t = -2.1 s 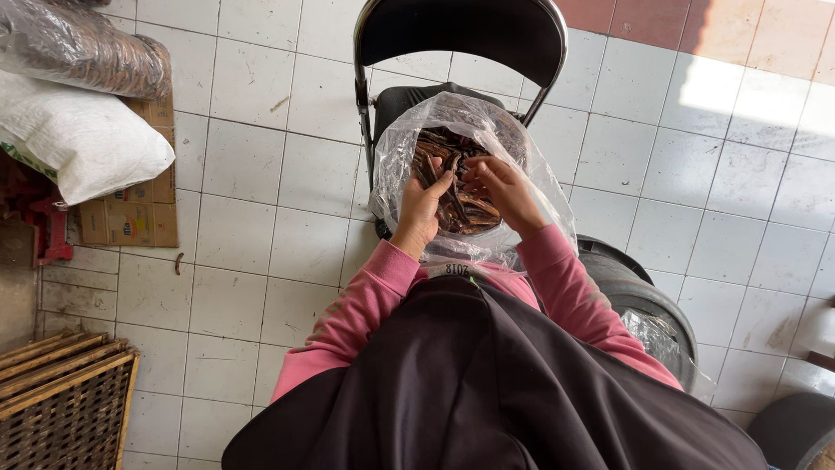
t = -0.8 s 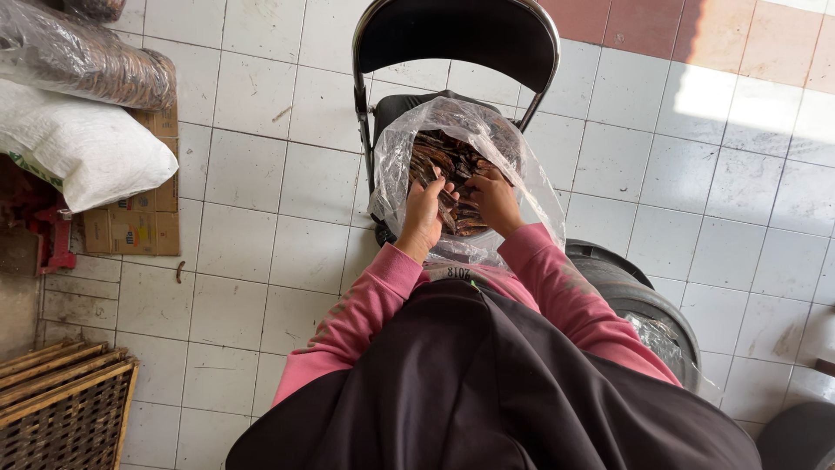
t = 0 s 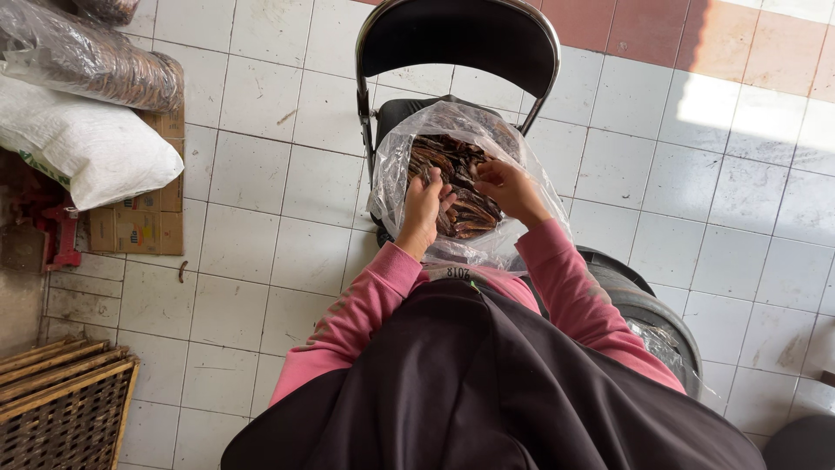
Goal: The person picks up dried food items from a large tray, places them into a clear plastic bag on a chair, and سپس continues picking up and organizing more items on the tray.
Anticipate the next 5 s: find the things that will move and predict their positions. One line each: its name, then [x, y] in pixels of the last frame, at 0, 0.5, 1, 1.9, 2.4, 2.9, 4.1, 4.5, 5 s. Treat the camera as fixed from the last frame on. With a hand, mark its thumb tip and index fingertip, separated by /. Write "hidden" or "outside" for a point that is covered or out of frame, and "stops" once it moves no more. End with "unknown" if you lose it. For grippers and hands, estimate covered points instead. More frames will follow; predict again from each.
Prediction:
clear plastic bag of dried bananas: [463, 183] [461, 182] [444, 179] [446, 181] [444, 153] stops
small bunch of dried bananas: [431, 180] [457, 180] [488, 180] hidden hidden hidden hidden hidden hidden
left hand: [443, 177]/[444, 172] [469, 186]/[470, 185] [491, 190]/[493, 189] [501, 211]/[510, 178] [499, 203]/[509, 171] [514, 226]/[506, 215] outside outside outside
right hand: [477, 186]/[476, 171] [489, 179]/[489, 173] [517, 169]/[513, 162] [538, 134]/[543, 117] [595, 256]/[583, 235] [514, 440]/[517, 424] outside outside outside

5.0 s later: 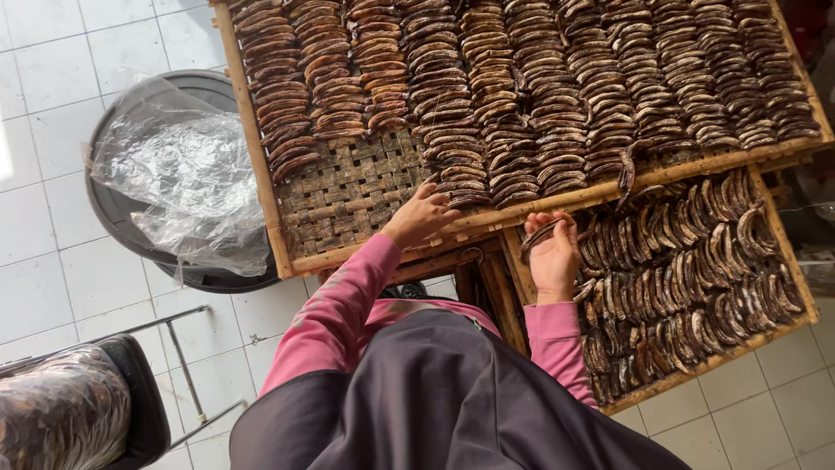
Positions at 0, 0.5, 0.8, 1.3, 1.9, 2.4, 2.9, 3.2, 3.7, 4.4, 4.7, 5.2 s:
bunch of dried banana strips: hidden [363, 186] [350, 214] [358, 211] [367, 208] [410, 198] [399, 159] [357, 186] [403, 185] [383, 166] [403, 167] [391, 166]
bunch of dried banana strips: [540, 235] [460, 196] [440, 184] [570, 210] [425, 192] [527, 186] [505, 185] [456, 170] [513, 182] [484, 181] [549, 198] [495, 174]
left hand: [446, 221]/[463, 210] [346, 167]/[350, 151] [352, 171]/[340, 153] [425, 186]/[435, 163] [326, 170]/[345, 162] [447, 182]/[436, 151] [407, 152]/[407, 142] [324, 150]/[332, 140] [413, 155]/[401, 144] [402, 159]/[384, 137] [440, 156]/[455, 133] [385, 130]/[380, 108]
right hand: [562, 220]/[555, 214] [465, 207]/[466, 193] [445, 184]/[444, 178] [601, 187]/[594, 184] [425, 183]/[421, 176] [548, 162]/[539, 153] [490, 169]/[492, 160] [439, 179]/[446, 168] [505, 147]/[498, 144] [467, 152]/[466, 155] [569, 158]/[560, 160] [475, 146]/[477, 138]

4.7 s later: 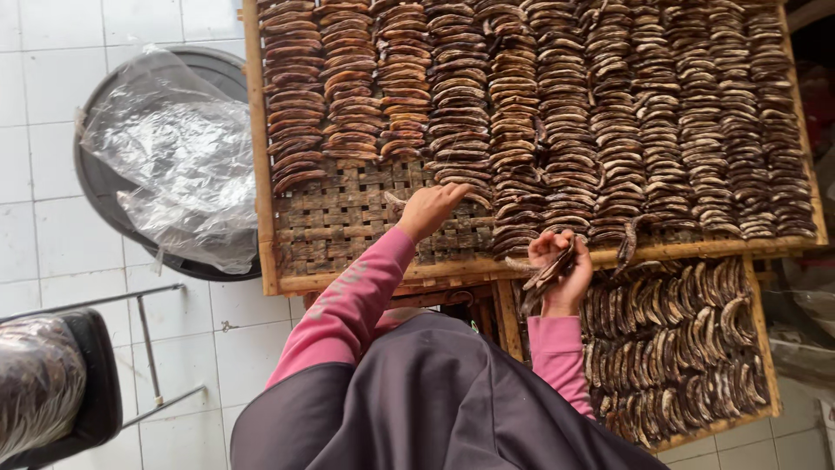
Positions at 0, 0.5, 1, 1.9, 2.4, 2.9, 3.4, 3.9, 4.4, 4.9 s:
bunch of dried banana strips: [407, 206] [397, 212] [378, 210] [366, 190] [357, 200] [455, 205] [290, 244] [261, 232] [264, 202] [226, 212]
bunch of dried banana strips: [548, 272] [498, 235] [491, 214] [478, 206] [467, 186] [498, 226] [491, 223] [510, 220] [470, 216] [433, 176]
left hand: [447, 203]/[466, 184] [396, 177]/[396, 153] [365, 165]/[370, 158] [365, 168]/[349, 141] [352, 172]/[323, 151] [472, 212]/[469, 166] [342, 222]/[300, 155] [296, 186]/[274, 156] [304, 167]/[291, 147] [187, 181]/[183, 168]
right hand: [574, 237]/[565, 237] [483, 203]/[487, 195] [484, 189]/[485, 178] [469, 188]/[469, 171] [459, 181]/[454, 169] [488, 206]/[492, 189] [488, 202]/[490, 188] [534, 194]/[535, 182] [464, 181]/[470, 171] [424, 160]/[415, 149]

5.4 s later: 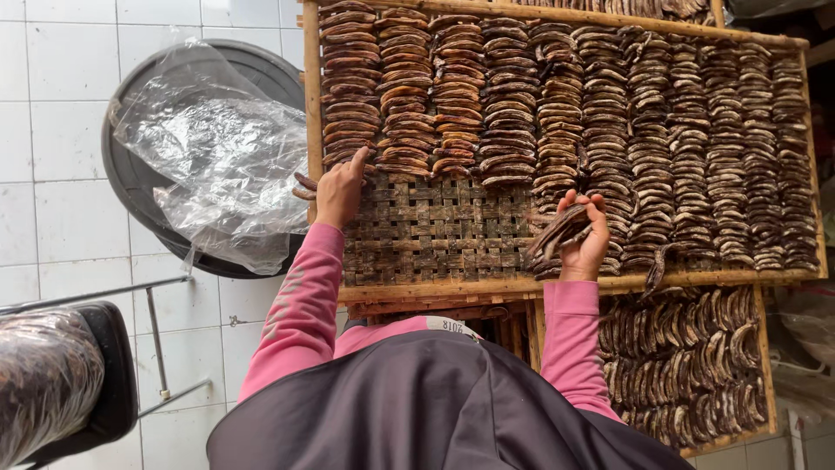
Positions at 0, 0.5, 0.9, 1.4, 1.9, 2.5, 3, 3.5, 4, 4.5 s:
clear plastic bag of dried bananas: [47, 379] [47, 379] [47, 379] [47, 379] [47, 379] [47, 379] [47, 379] outside outside outside
bunch of dried banana strips: [311, 188] [313, 194] [309, 196] [341, 216] [305, 330] outside outside outside outside outside
bunch of dried banana strips: [558, 235] [493, 202] [549, 246] [562, 287] [334, 328] hidden hidden hidden hidden hidden
left hand: [354, 172]/[362, 146] [322, 179]/[303, 150] [348, 172]/[348, 150] [324, 190]/[321, 165] [280, 324]/[278, 281] outside outside outside outside outside
right hand: [588, 202]/[593, 197] [484, 191]/[479, 184] [556, 219]/[566, 214] [594, 264]/[598, 253] [318, 296]/[313, 281] outside outside outside outside outside

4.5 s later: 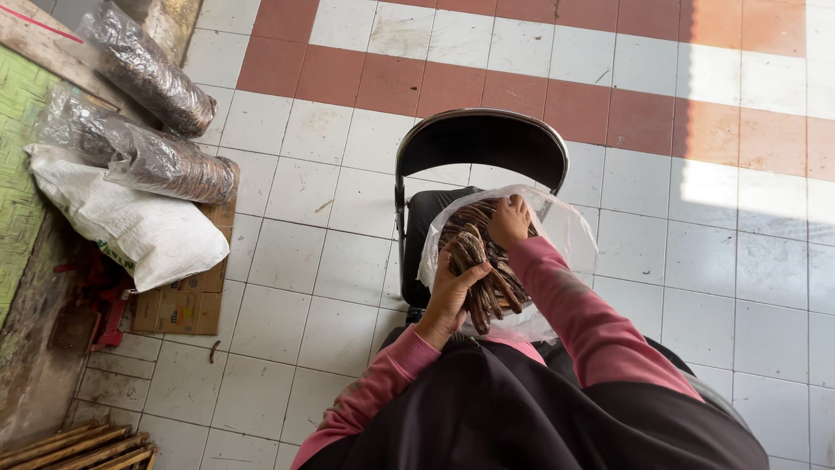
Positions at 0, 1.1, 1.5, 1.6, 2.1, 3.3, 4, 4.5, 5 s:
bunch of dried banana strips: [476, 274] [462, 265] [463, 261] [462, 258] [464, 250] [455, 261] stops
left hand: [485, 265]/[468, 240] [476, 255]/[450, 235] [476, 253]/[455, 234] [474, 253]/[457, 235] [475, 246]/[460, 233] [463, 250]/[449, 240] [469, 244]/[455, 236] [464, 242]/[447, 234] [472, 244]/[455, 233]
right hand: [492, 213]/[498, 198] [505, 202]/[504, 197] [506, 220]/[506, 204] [497, 222]/[495, 210] [495, 231]/[492, 220] [481, 257]/[473, 240] [501, 214]/[499, 211] [482, 244]/[476, 235] [484, 219]/[486, 213]

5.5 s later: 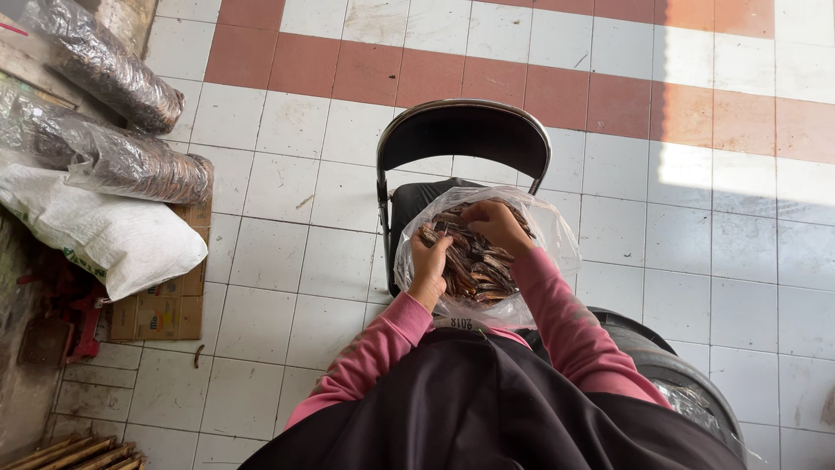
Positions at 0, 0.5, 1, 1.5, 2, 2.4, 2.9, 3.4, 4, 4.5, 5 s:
bunch of dried banana strips: [437, 243] [434, 234] [431, 236] [430, 245] [426, 248] [421, 248] [416, 242] [420, 239] [422, 235] [424, 235] [414, 234]
left hand: [449, 237]/[429, 224] [449, 225]/[424, 213] [444, 226]/[426, 216] [447, 242]/[426, 228] [443, 243]/[419, 229] [441, 246]/[416, 228] [433, 240]/[405, 219] [437, 234]/[407, 212] [436, 230]/[402, 224] [440, 237]/[411, 220] [435, 237]/[411, 220]
right hand: [469, 226]/[464, 215] [467, 213]/[468, 205] [458, 246]/[448, 229] [460, 226]/[455, 217] [455, 221]/[460, 215] [463, 234]/[459, 227] [451, 222]/[448, 219] [446, 218]/[443, 213] [449, 247]/[440, 236] [452, 244]/[445, 226] [459, 237]/[458, 228]

